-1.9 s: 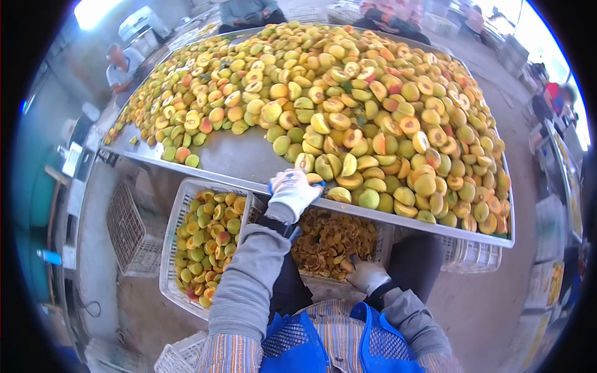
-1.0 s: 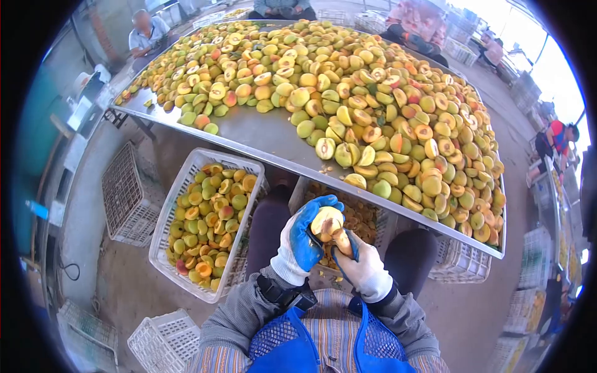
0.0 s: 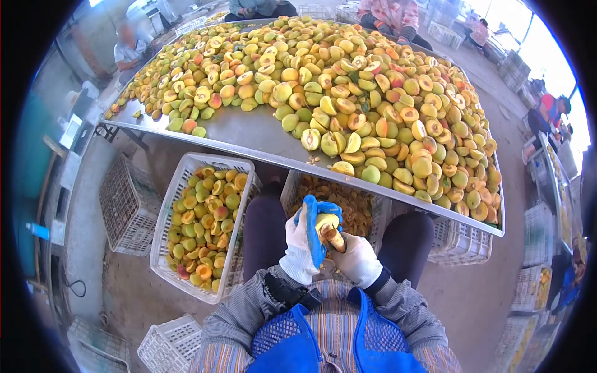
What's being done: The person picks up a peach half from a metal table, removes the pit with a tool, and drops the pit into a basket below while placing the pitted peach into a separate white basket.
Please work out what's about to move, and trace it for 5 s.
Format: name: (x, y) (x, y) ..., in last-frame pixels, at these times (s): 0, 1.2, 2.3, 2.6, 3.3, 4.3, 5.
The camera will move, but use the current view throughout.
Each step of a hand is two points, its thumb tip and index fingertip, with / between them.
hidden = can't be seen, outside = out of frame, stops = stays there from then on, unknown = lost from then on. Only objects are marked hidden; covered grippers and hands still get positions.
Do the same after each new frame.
wooden-handled pitting tool: (335, 240) (342, 231) (344, 212) (343, 219) (334, 236) (348, 226) (336, 225)
peach half: (290, 122) (290, 122) (321, 192) (327, 203) (332, 219) hidden hidden
peach half: (284, 113) (284, 113) (284, 113) (284, 113) (284, 113) (284, 113) (304, 144)
left hand: (307, 201)/(333, 211) (243, 160)/(223, 145) (328, 187)/(333, 173) (320, 186)/(336, 181) (330, 198)/(345, 207) (257, 151)/(244, 130) (279, 154)/(276, 136)
right hand: (331, 249)/(333, 244) (341, 243)/(349, 235) (334, 225)/(337, 208) (333, 232)/(336, 217) (321, 252)/(322, 249) (345, 236)/(352, 226) (336, 235)/(340, 219)

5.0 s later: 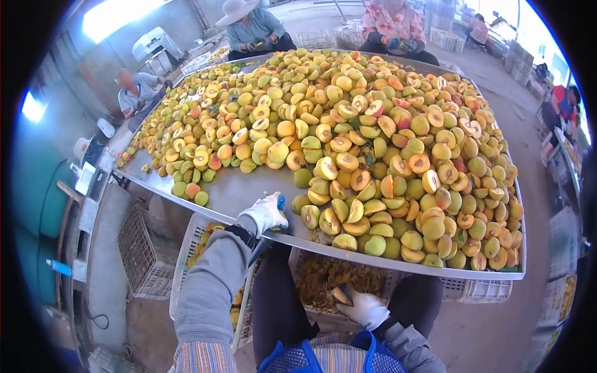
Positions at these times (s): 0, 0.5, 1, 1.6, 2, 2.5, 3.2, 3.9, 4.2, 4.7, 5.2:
wooden-handled pitting tool: (340, 296) (342, 296) (339, 305) (341, 311) (336, 309) (332, 322) (351, 293) (340, 293) (329, 307) (327, 314) (330, 321)
peach half: (298, 225) (319, 280) (319, 307) (325, 309) (319, 310) (317, 323) hidden hidden hidden hidden hidden
peach half: (300, 203) (300, 203) (300, 203) (300, 203) (300, 203) (300, 203) (300, 203) (280, 247) (304, 298) (309, 312) (321, 313)
left hand: (279, 224)/(276, 203) (309, 266)/(325, 254) (321, 292)/(334, 283) (320, 280)/(338, 287) (309, 280)/(332, 288) (320, 289)/(337, 309) (291, 224)/(290, 198) (263, 239)/(287, 225) (309, 299)/(320, 284) (316, 310)/(324, 297) (322, 295)/(331, 309)
right hand: (339, 307)/(346, 288) (334, 311)/(338, 291) (335, 318)/(343, 301) (333, 319)/(335, 308) (331, 319)/(336, 307) (320, 342)/(315, 330) (349, 305)/(359, 288) (333, 306)/(338, 283) (323, 319)/(335, 294) (324, 327)/(332, 303) (322, 335)/(324, 324)

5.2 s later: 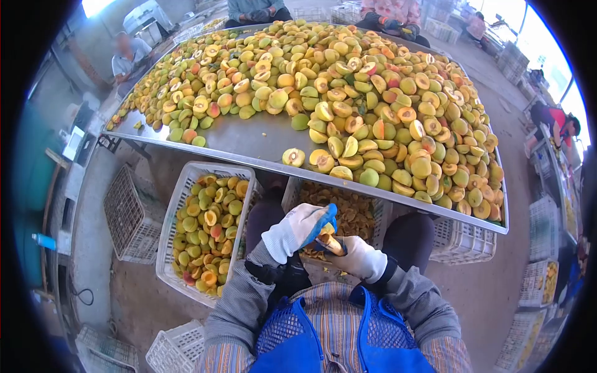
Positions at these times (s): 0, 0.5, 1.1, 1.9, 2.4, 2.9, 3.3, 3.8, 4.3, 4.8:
wooden-handled pitting tool: (332, 245) (328, 238) (358, 218) (333, 222) (332, 233) (334, 243) (330, 243) (355, 230) (357, 218) (336, 219)
peach half: (293, 158) (293, 158) (293, 158) (311, 202) (320, 219) (331, 225) (329, 225) hidden hidden hidden
peach half: (321, 160) (321, 160) (321, 160) (321, 160) (321, 160) (321, 160) (321, 160) (321, 160) (312, 153) (317, 203)
left hand: (328, 206)/(334, 228) (313, 185)/(331, 218) (280, 164)/(255, 146) (292, 181)/(316, 181) (302, 199)/(325, 204) (325, 200)/(336, 210) (328, 199)/(340, 214) (247, 176)/(223, 163) (318, 151)/(314, 138) (303, 185)/(322, 183)
right hand: (325, 259)/(325, 250) (325, 248)/(327, 238) (350, 226)/(354, 228) (327, 235)/(336, 211) (330, 244)/(339, 223) (325, 255)/(330, 246) (318, 260)/(320, 254) (351, 241)/(357, 228) (348, 228)/(354, 212) (329, 231)/(337, 213)

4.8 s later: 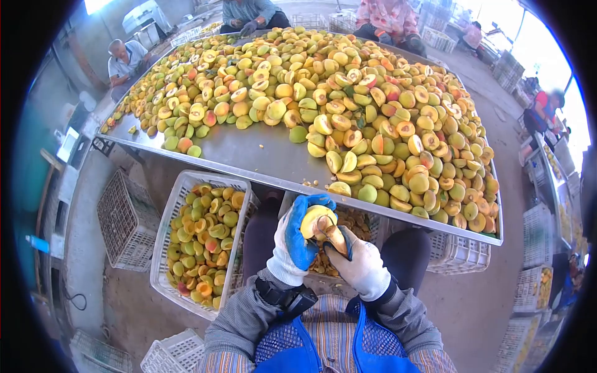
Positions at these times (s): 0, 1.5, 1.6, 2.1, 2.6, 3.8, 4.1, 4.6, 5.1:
wooden-handled pitting tool: (336, 238) (344, 252) (343, 254) (347, 248) (350, 241) (357, 234) (356, 237) (350, 249) (360, 244)
peach half: (340, 188) (340, 188) (340, 188) (338, 185) (307, 209) (306, 236) (342, 226) (335, 240) (299, 242)
left hand: (304, 205)/(323, 202) (228, 193)/(203, 189) (282, 187)/(256, 169) (339, 174)/(335, 170) (285, 192)/(311, 192) (300, 216)/(314, 222) (338, 241)/(336, 226) (337, 252)/(332, 230) (300, 223)/(305, 225)
right hand: (329, 250)/(337, 232) (340, 262)/(346, 252) (340, 262)/(348, 252) (344, 259)/(350, 250) (347, 256)/(351, 247) (354, 246)/(367, 230) (355, 248)/(365, 225) (353, 264)/(358, 239) (354, 257)/(364, 236)

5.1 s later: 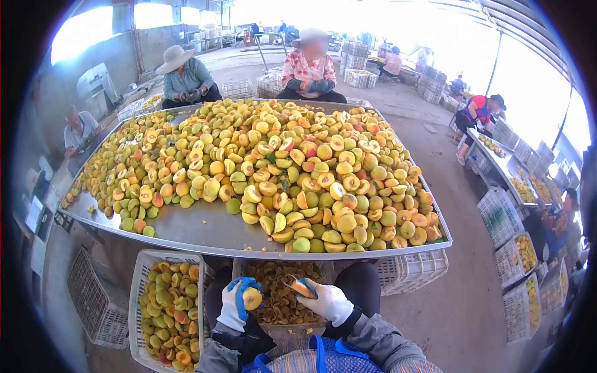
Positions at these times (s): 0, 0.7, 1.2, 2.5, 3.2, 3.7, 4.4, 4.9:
wooden-handled pitting tool: (301, 288) (284, 303) (285, 303) (298, 295) (290, 299) (288, 302) (288, 290) (301, 292)
peach half: (251, 298) (264, 294) (272, 296) (248, 291) (272, 292) (276, 294) (287, 283) (301, 286)
left hand: (247, 282)/(253, 283) (252, 284)/(266, 277) (273, 290)/(273, 284) (232, 280)/(248, 271) (257, 284)/(270, 273) (261, 283)/(278, 281) (290, 285)/(285, 271) (322, 281)/(319, 269)
right hand: (299, 299)/(304, 281) (282, 312)/(285, 294) (284, 313)/(288, 300) (294, 306)/(294, 294) (286, 310)/(289, 295) (284, 310)/(284, 309) (293, 301)/(291, 301) (320, 298)/(317, 295)

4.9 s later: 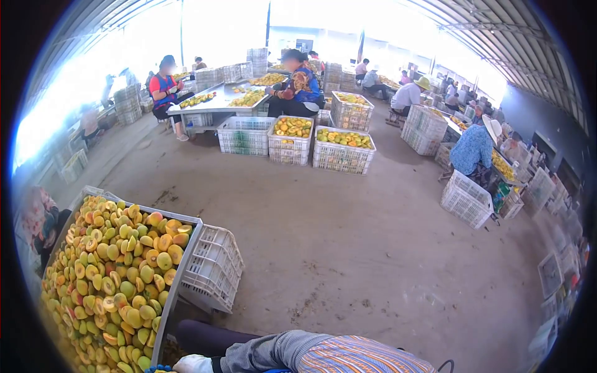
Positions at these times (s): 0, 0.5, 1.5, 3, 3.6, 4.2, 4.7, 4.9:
left hand: outside/(156, 372) outside outside unknown

